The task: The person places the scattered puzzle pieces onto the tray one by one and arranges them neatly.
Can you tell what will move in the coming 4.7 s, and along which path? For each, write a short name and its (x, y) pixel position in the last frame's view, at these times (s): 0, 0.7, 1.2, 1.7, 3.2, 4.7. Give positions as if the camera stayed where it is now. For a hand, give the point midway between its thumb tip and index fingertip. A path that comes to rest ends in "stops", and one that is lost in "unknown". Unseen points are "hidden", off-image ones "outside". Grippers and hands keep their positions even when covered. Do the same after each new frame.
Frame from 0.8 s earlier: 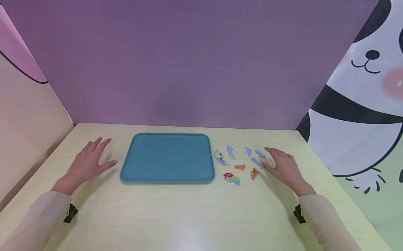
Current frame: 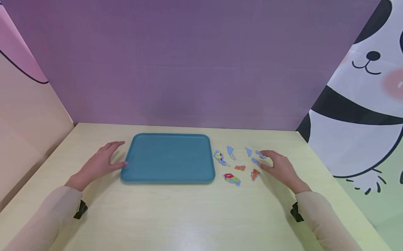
light blue strip puzzle piece: (257, 162) (257, 162) (257, 163) (257, 163) (256, 163) (240, 159)
left hand: (136, 152) (141, 157) (141, 158) stops
right hand: (266, 157) (264, 162) (263, 163) (263, 163) (263, 162) (244, 157)

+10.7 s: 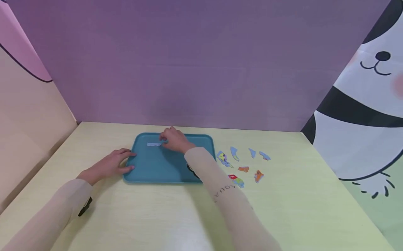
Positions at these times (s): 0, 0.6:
right hand: (171, 142) (181, 147)

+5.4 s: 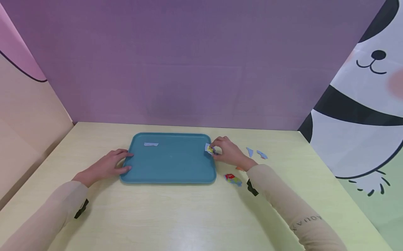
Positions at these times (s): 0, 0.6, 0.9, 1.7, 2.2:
blue and yellow patterned puzzle piece: (212, 150) (196, 152) (189, 152) (176, 147) (172, 145)
right hand: (219, 151) (204, 153) (197, 153) (184, 149) (181, 145)

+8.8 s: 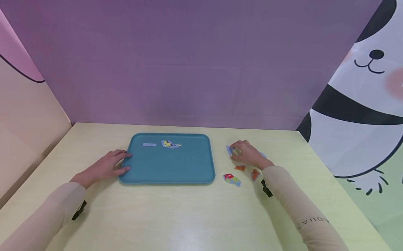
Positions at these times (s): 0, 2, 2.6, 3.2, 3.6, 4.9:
curved blue and white puzzle piece: (230, 151) (230, 152) (230, 151) (220, 150) (208, 149) (192, 146)
right hand: (237, 153) (236, 152) (235, 150) (224, 149) (215, 149) (198, 145)

